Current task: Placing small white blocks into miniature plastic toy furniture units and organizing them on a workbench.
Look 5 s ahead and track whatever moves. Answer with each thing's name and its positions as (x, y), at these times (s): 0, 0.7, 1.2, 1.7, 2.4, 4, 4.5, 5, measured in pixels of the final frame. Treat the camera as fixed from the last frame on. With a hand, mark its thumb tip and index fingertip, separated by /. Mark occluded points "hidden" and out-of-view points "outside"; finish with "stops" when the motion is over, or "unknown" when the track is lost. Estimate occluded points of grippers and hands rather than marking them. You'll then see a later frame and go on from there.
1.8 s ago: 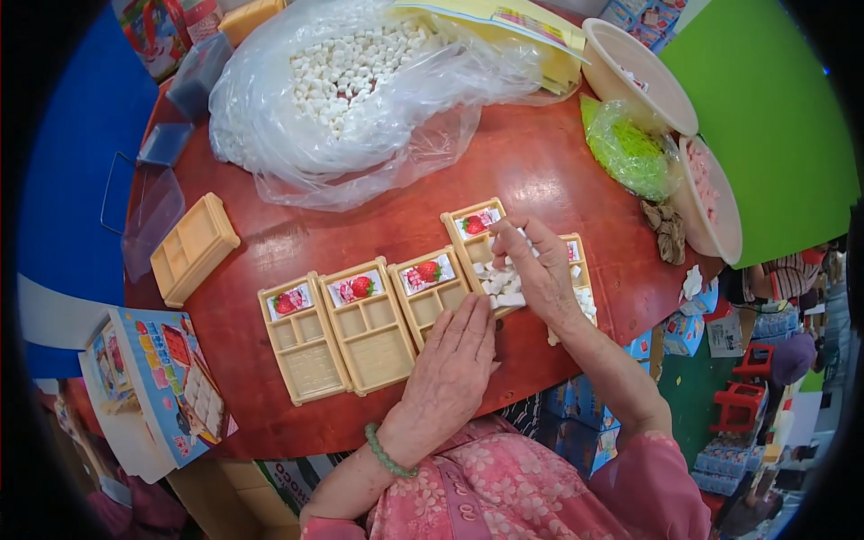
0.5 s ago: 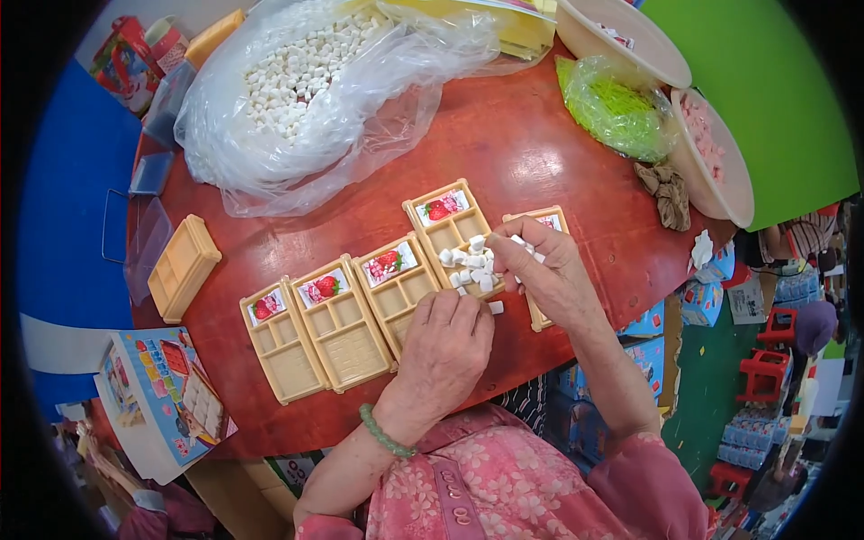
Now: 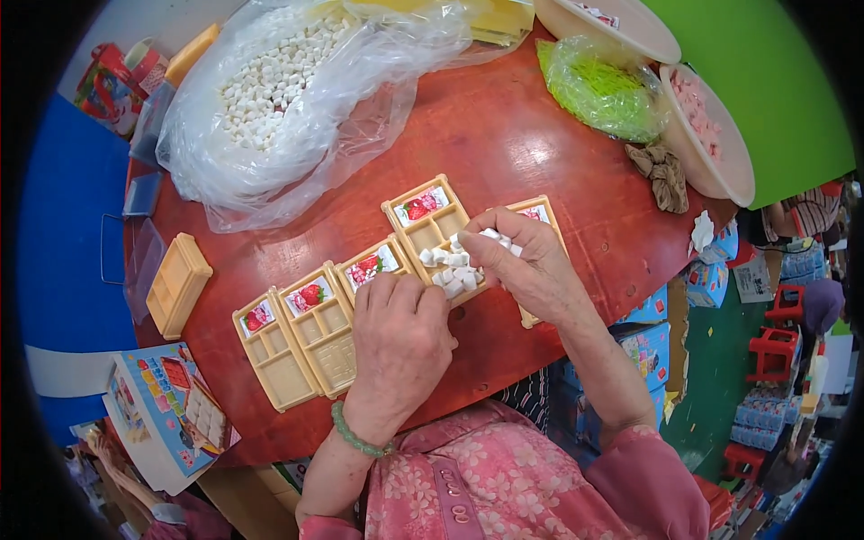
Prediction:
beige toy tray with strawberry packet: (437, 242) (437, 242) (432, 231) (430, 227) (429, 226) (427, 227) (425, 235) (422, 235)
handful of small white blocks: (499, 243) (468, 274) (489, 244) (490, 232) (494, 227) (492, 228) stops
left hand: (440, 320)/(435, 310) (440, 323)/(430, 308) (448, 291)/(444, 290) (446, 296)/(449, 286) (449, 295)/(455, 277) (444, 282)/(457, 265) (435, 284)/(445, 264) (447, 311)/(447, 279)
right hand: (464, 240)/(460, 248) (471, 279)/(463, 264) (471, 254)/(462, 247) (459, 241)/(457, 235) stops

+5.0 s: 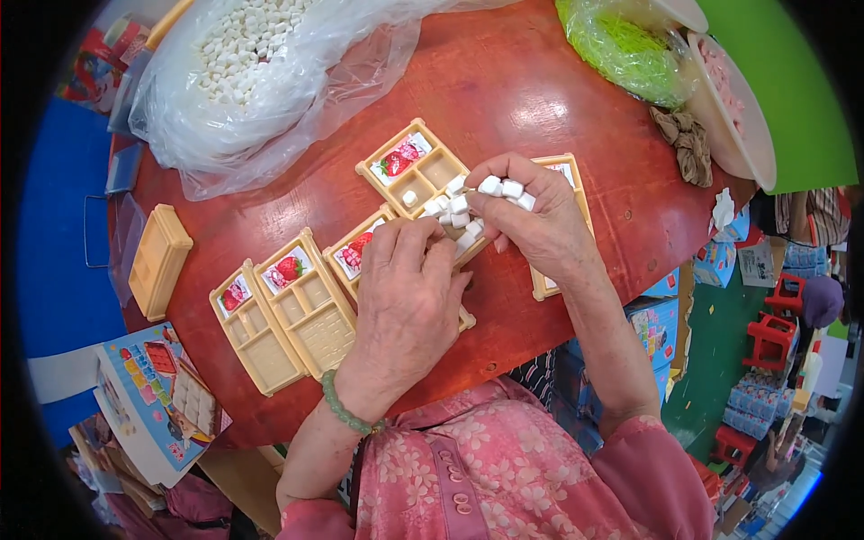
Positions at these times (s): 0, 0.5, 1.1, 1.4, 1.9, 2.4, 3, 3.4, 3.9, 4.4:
handful of small white blocks: (506, 192) (510, 194) (434, 251) (415, 309) (400, 310) (395, 330) (395, 305) stops
left hand: (452, 280)/(453, 245) (457, 286)/(454, 244) (437, 357)/(370, 291) (434, 352)/(372, 297) (425, 353)/(376, 303) (420, 349)/(376, 301) (420, 347)/(385, 298) (422, 348)/(385, 301) (484, 343)/(467, 288) (479, 341)/(465, 290)
right hand: (467, 196)/(462, 186) (474, 200)/(470, 189) (421, 264)/(406, 248) (416, 311)/(393, 285) (398, 324)/(392, 292) (392, 311)/(381, 290) (484, 243)/(455, 230) (516, 199)/(503, 181) (482, 210)/(476, 200) (481, 256)/(463, 246)

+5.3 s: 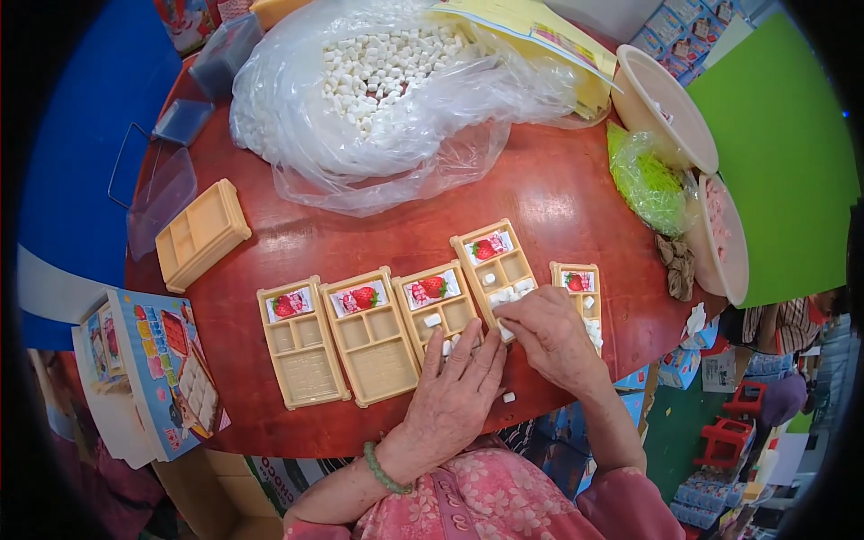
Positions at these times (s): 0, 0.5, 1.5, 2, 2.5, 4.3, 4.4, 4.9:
left hand: (497, 395)/(498, 348) (490, 390)/(496, 347) (502, 397)/(499, 347) (495, 395)/(496, 346) (498, 392)/(499, 342) (440, 371)/(443, 336) (438, 366)/(443, 333) (433, 326)/(432, 325)
right hand: (512, 328)/(503, 316) (515, 321)/(510, 309) (526, 295)/(526, 281) (531, 315)/(535, 309) (531, 325)/(533, 320) (499, 334)/(496, 326) (506, 328)/(502, 320) (656, 191)/(666, 183)

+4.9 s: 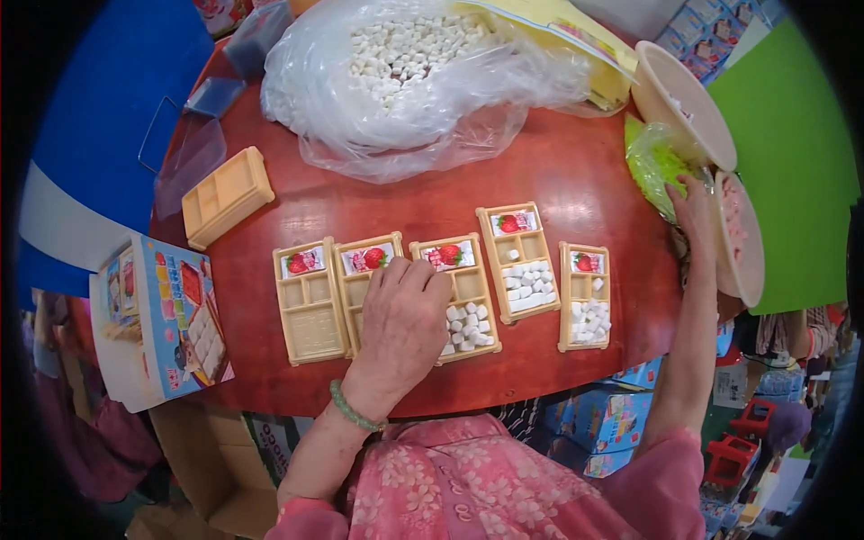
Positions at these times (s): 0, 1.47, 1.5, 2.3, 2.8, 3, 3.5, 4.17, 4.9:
beige toy tray with strawberry packet: (373, 292) (373, 292) (373, 292) (373, 292) (373, 292) (373, 292) (373, 292) (382, 270) (386, 271)
handful of small white blocks: hidden hidden hidden hidden (445, 59) (417, 129) (375, 303) (386, 302) (384, 301)
left hand: (439, 295)/(438, 293) (464, 353)/(462, 328) (464, 350)/(461, 324) (457, 374)/(458, 350) (428, 377)/(426, 352) (392, 375)/(380, 351) (396, 370)/(339, 316) (402, 373)/(363, 319) (400, 373)/(387, 335)
right hand: (669, 184)/(679, 178) (400, 75)/(411, 64) (388, 75)/(401, 62) (364, 70)/(389, 65) (424, 11)/(425, 29) (376, 106)/(386, 131) (348, 319)/(364, 308) (375, 298)/(378, 280) (402, 313)/(394, 303)

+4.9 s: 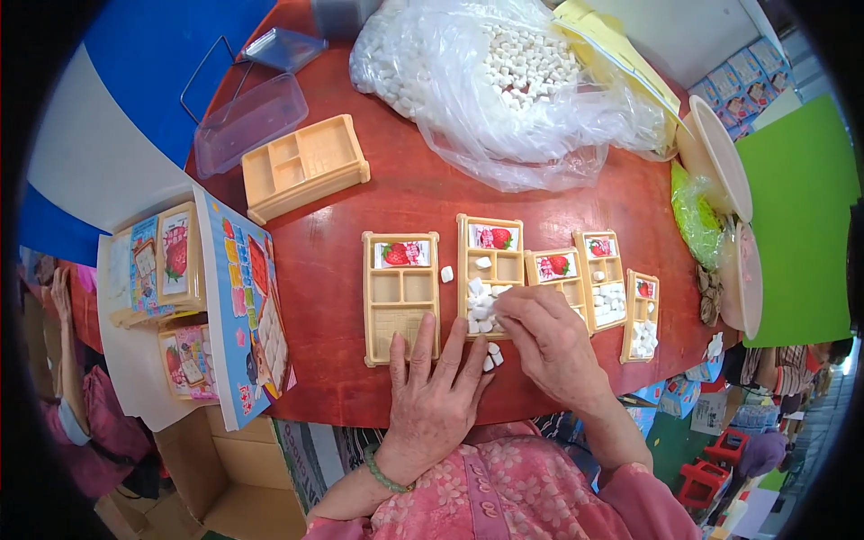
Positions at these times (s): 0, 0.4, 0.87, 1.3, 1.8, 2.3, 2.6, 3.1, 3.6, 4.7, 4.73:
small cluster of white blocks: (493, 356) (493, 356) (493, 356) (493, 356) hidden hidden hidden hidden (410, 337) (422, 337) (422, 337)
left hand: (483, 378)/(479, 341) (469, 378)/(466, 342) (439, 295)/(449, 276) (447, 312)/(456, 298) (491, 374)/(495, 346) (481, 368)/(493, 356) (459, 364)/(461, 354) (422, 345)/(420, 335) (399, 349)/(402, 330) (393, 372)/(372, 333) (395, 369)/(375, 328)
right hand: (505, 321)/(502, 310) (507, 306)/(501, 291) (478, 272)/(470, 261) (485, 271)/(480, 264) (482, 270)/(479, 262) (488, 261)/(487, 250) (504, 299)/(504, 288) (522, 319)/(531, 307) (515, 332)/(513, 321) (487, 93)/(495, 92) (490, 96)/(497, 92)

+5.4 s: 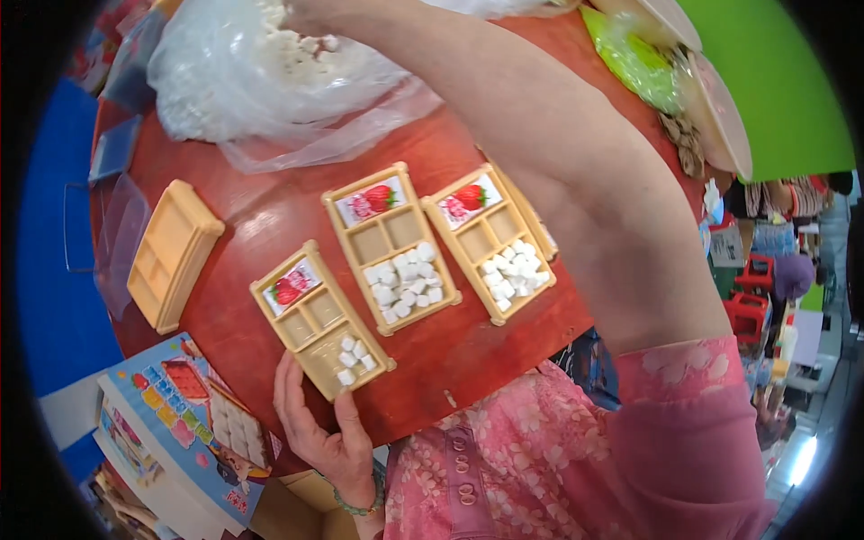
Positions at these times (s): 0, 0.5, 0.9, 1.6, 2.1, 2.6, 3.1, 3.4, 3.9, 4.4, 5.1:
beige toy tray with strawberry packet: (320, 321) (291, 306) (242, 290) (304, 296) (328, 302) (331, 306) (315, 275) (291, 266) (270, 251) (287, 256) (270, 262)
handful of small white blocks: hidden hidden (260, 56) (399, 259) (358, 322) (334, 311) (268, 326) (221, 309) hidden hidden (553, 406)
left hand: (339, 389)/(293, 359) (283, 391)/(250, 361) (255, 343)/(227, 313) (318, 363)/(277, 334) (364, 366)/(307, 334) (369, 367)/(316, 331) (346, 372)/(291, 331) (321, 364)/(268, 324) (288, 341)/(260, 314) (309, 347)/(273, 312) (298, 329)/(257, 292)
right hand: (290, 20)/(301, 13) outside outside/(282, 12) (344, 227)/(328, 236) (309, 307)/(312, 313) (289, 308)/(297, 305) (249, 329)/(274, 313) (219, 321)/(239, 302) (200, 310)/(218, 292) (191, 297)/(217, 277) (549, 393)/(543, 400)

